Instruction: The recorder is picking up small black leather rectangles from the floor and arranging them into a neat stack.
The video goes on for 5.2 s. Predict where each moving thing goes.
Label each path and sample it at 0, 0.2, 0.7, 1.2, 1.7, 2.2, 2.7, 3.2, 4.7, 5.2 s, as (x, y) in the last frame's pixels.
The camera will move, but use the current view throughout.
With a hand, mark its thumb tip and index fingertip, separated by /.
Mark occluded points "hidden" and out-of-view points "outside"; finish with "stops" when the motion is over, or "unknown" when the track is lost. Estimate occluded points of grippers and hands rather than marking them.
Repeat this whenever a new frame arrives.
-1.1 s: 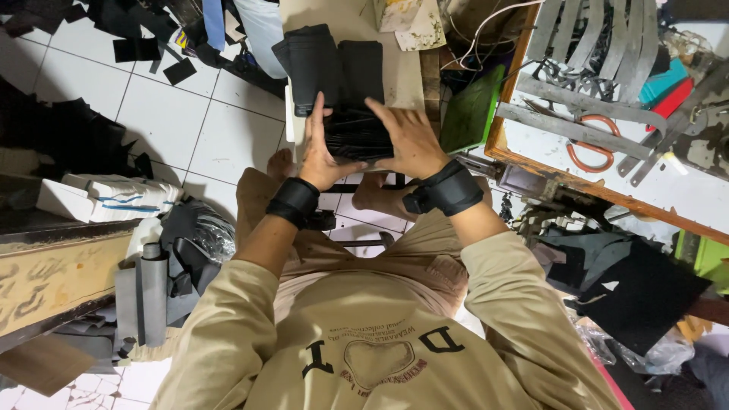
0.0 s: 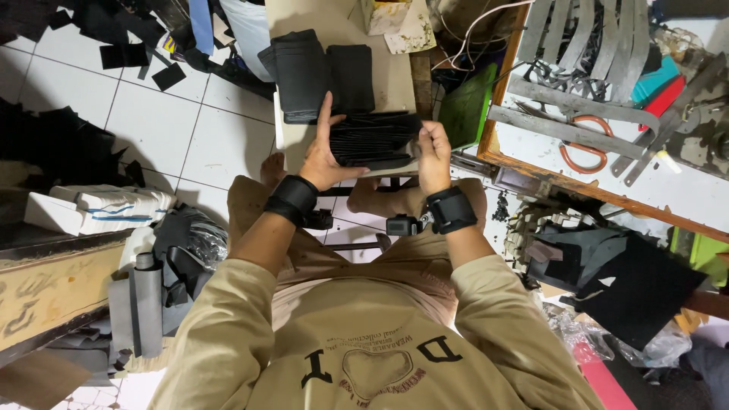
thick stack of black leather rectangles: (371, 139) (371, 137) (361, 140) (363, 139) (361, 136) (362, 130) (360, 130) (361, 132) (360, 140) (360, 140)
left hand: (365, 172)/(325, 95) (363, 172)/(323, 95) (364, 176)/(331, 101) (366, 174)/(337, 105) (365, 168)/(337, 105) (365, 162)/(338, 98) (365, 163)/(337, 95) (364, 165)/(337, 98) (365, 172)/(338, 106) (365, 173)/(338, 108)
right hand: (421, 129)/(415, 127) (426, 128)/(415, 114) (369, 155)/(390, 102) (402, 122)/(400, 96) (408, 132)/(399, 108) (404, 155)/(404, 147) (397, 165)/(402, 150) (394, 168)/(398, 161) (391, 174)/(395, 153) (391, 174)/(392, 146)

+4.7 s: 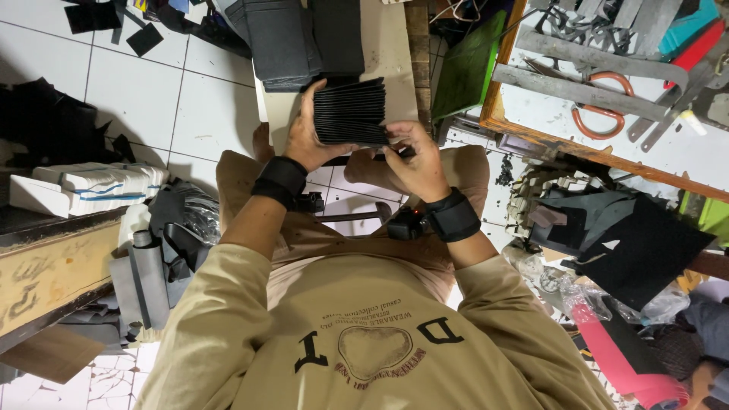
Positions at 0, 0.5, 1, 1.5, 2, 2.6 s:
right hand: (386, 150)/(388, 127) (386, 150)/(385, 119) (384, 151)/(385, 124) (382, 151)/(386, 110) (381, 152)/(385, 119) (379, 152)/(389, 112)

